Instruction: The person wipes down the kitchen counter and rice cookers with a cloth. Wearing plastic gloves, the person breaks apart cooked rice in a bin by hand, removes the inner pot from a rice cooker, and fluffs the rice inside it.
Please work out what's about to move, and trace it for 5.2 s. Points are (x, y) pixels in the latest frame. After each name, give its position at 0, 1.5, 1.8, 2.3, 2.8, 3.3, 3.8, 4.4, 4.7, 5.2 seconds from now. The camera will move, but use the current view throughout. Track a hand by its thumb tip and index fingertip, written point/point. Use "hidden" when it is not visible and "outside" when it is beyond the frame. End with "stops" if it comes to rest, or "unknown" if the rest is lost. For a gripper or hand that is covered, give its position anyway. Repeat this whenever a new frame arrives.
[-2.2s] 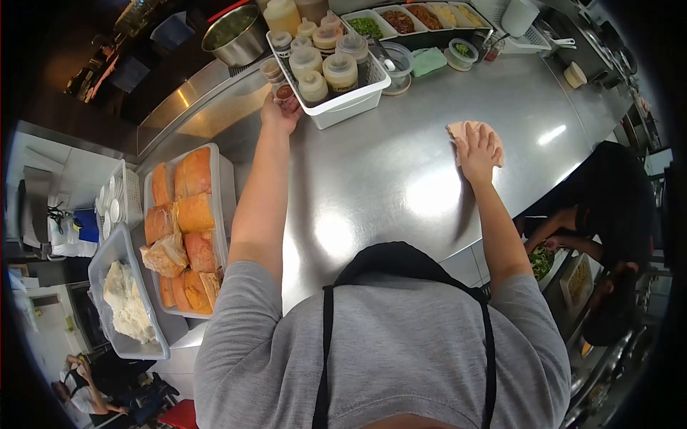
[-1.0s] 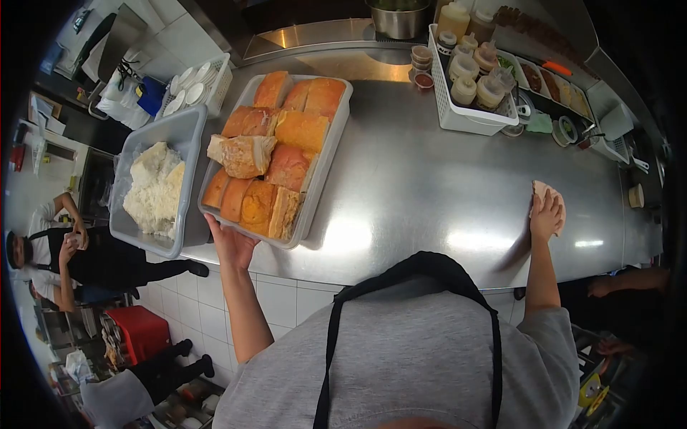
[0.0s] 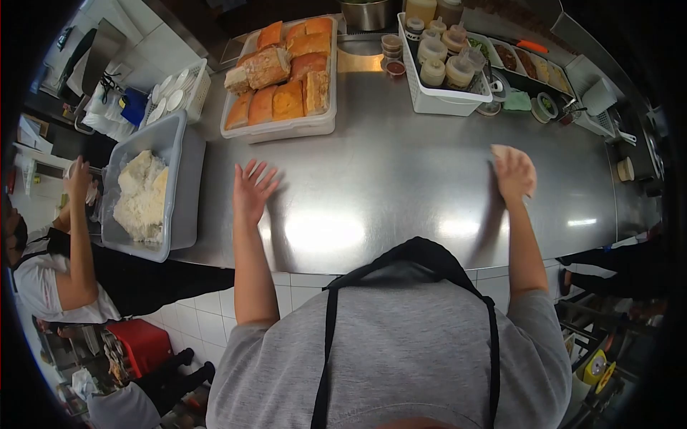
pink cleaning cloth: (513, 168) (541, 253) (557, 243) (580, 241) (610, 227) (617, 220) (617, 220) (617, 220) (617, 218) (642, 208)
round plastic tub with beige lid: (626, 169) (626, 169) (626, 169) (626, 169) (626, 169) (626, 169) (616, 161) (603, 192) (610, 187) (610, 183)
left hand: (233, 165)/(253, 158) (375, 229)/(379, 215) (496, 271)/(496, 255) (556, 278)/(557, 267) (594, 232)/(592, 225) (602, 219)/(599, 211) (614, 226)/(609, 218) (616, 193)/(614, 190) (625, 190)/(619, 185) (625, 195)/(620, 184)
right hand: (496, 161)/(511, 151) (527, 253)/(531, 239) (541, 240)/(542, 226) (566, 241)/(568, 227) (603, 226)/(605, 217) (630, 180)/(636, 179) (623, 170)/(631, 162) (622, 214)/(622, 193) (614, 212)/(614, 206) (638, 207)/(639, 198)

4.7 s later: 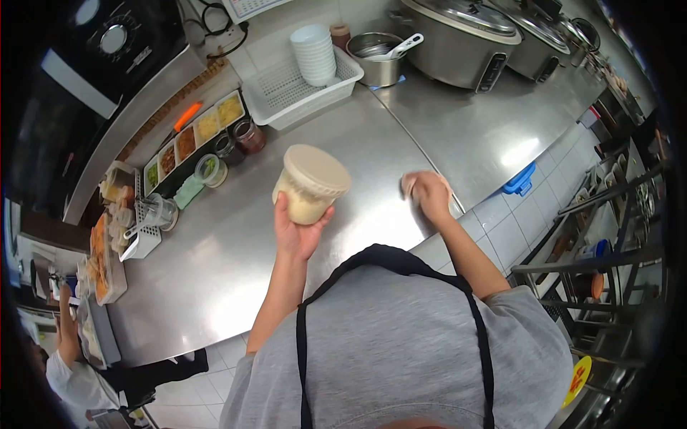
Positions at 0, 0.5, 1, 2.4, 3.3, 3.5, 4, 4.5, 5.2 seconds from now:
pink cleaning cloth: (424, 188) (316, 192) (346, 167) (473, 165) (496, 96) (537, 111) (506, 127) (523, 93) (581, 53)
round plastic tub with beige lid: (311, 184) (299, 184) (335, 203) (312, 184) (375, 142) (382, 129) (392, 111) stops
left hand: (276, 193)/(301, 178) (288, 197)/(300, 176) (348, 235)/(301, 176) (299, 202)/(292, 191) (377, 138)/(351, 140) (384, 125)/(358, 129) (401, 126)/(381, 126) (418, 130)/(393, 125) (421, 133)/(406, 119)
right hand: (410, 184)/(404, 176) (323, 192)/(304, 177) (346, 137)/(321, 157) (473, 179)/(473, 162) (490, 103)/(483, 93) (538, 111)/(536, 109) (507, 142)/(503, 129) (522, 102)/(520, 93) (583, 61)/(582, 54)

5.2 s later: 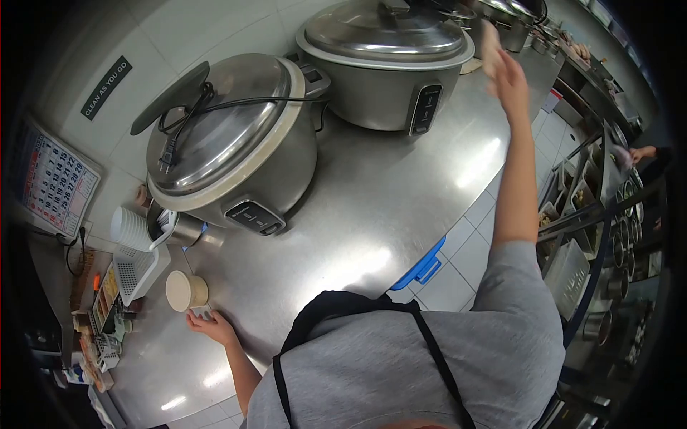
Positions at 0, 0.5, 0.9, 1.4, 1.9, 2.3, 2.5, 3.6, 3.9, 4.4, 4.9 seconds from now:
pink cleaning cloth: (491, 51) (426, 11) (415, 18) (399, 30) (464, 8) (435, 45) (421, 64) (366, 153) (315, 249) stops
black power cord with plug: (220, 105) (220, 105) (220, 105) (220, 105) (220, 105) (220, 105) (220, 105) (220, 105) (220, 105) (223, 78) (169, 118)
right hand: (498, 68)/(496, 51) (432, 13)/(425, 9) outside/(406, 5) (423, 35)/(405, 30) (468, 8)/(462, 0) (442, 61)/(428, 44) (449, 52)/(431, 38) (351, 139)/(336, 139) (201, 194)/(189, 181) (233, 53)/(230, 51) (125, 101)/(130, 93)

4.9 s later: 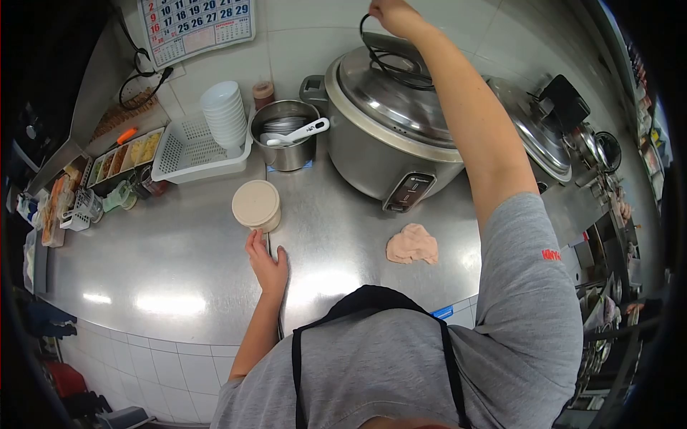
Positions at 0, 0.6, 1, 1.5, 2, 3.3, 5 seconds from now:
black power cord with plug: (384, 59) (460, 81) (445, 95) (425, 78) (448, 83) (438, 266) hidden
left hand: (278, 249)/(261, 231) (286, 245)/(274, 228) (406, 96)/(411, 84) (420, 67)/(416, 58) (417, 62)/(407, 67) (284, 174)/(272, 139) unknown
right hand: (371, 11)/(376, 9) (488, 69)/(501, 72) (431, 53)/(440, 56) (420, 44)/(403, 60) (455, 59)/(443, 61) (501, 18)/(482, 48) unknown

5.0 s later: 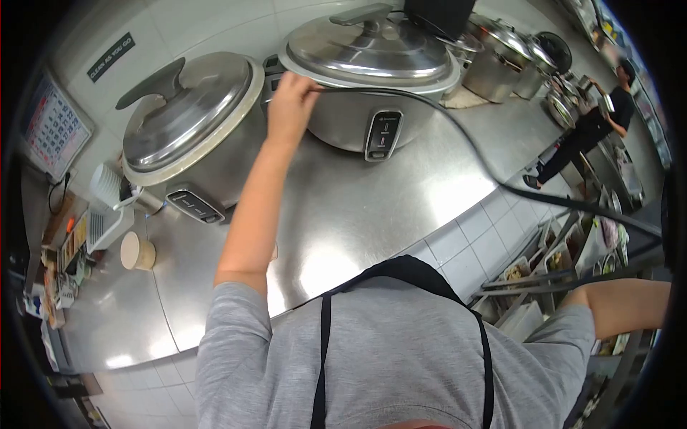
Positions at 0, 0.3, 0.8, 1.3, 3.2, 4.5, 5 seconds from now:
black power cord with plug: hidden (447, 199) (437, 182) (340, 132) outside hidden hidden

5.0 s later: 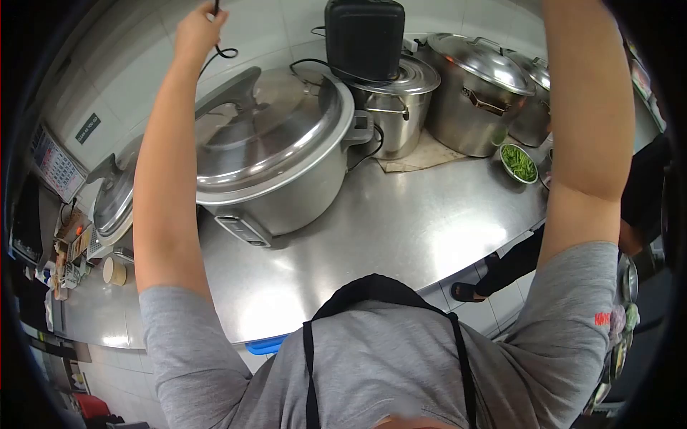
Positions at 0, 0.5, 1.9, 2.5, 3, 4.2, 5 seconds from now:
black power cord with plug: hidden outside (283, 44) (283, 44) (283, 44) hidden hidden

